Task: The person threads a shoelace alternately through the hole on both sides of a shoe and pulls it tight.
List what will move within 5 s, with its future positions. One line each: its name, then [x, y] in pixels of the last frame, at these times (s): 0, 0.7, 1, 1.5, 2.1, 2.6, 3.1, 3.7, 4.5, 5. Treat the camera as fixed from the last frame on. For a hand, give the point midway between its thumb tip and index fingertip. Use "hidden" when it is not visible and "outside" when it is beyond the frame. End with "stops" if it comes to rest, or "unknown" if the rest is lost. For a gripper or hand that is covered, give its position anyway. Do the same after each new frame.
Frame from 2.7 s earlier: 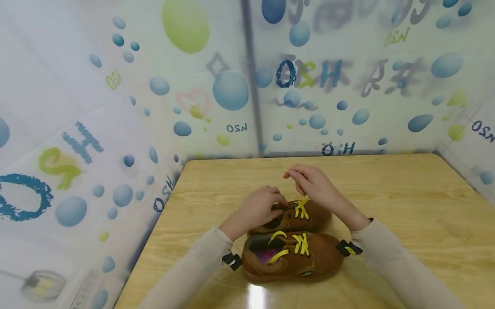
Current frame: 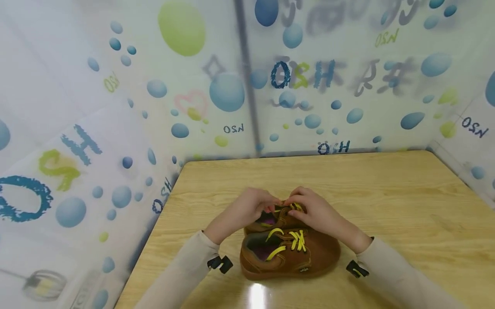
yellow shoelace: [294, 207] [296, 207] [296, 208] [294, 208] [279, 211] [281, 213] [280, 214] [279, 204] [283, 211] [282, 210]
left hand: [271, 204] [279, 211] [281, 212] [288, 215] [266, 192] [267, 220] [269, 221] [272, 188] [276, 200] [276, 200]
right hand: [283, 210] [284, 211] [284, 211] [285, 211] [284, 210] [284, 211] [283, 211] [271, 197] [283, 204] [286, 209]

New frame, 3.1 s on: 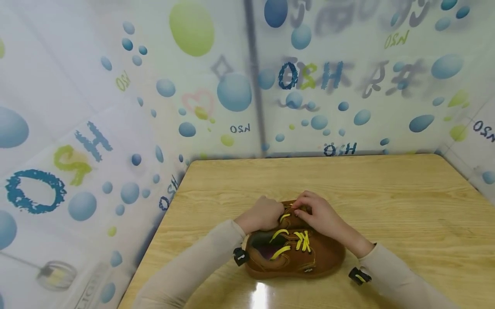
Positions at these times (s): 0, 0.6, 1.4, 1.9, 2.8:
yellow shoelace: [285, 215] [285, 204] [289, 211] [287, 210] hidden
left hand: [274, 221] [278, 188] [282, 200] [281, 200] unknown
right hand: [289, 211] [277, 197] [288, 204] [291, 209] unknown

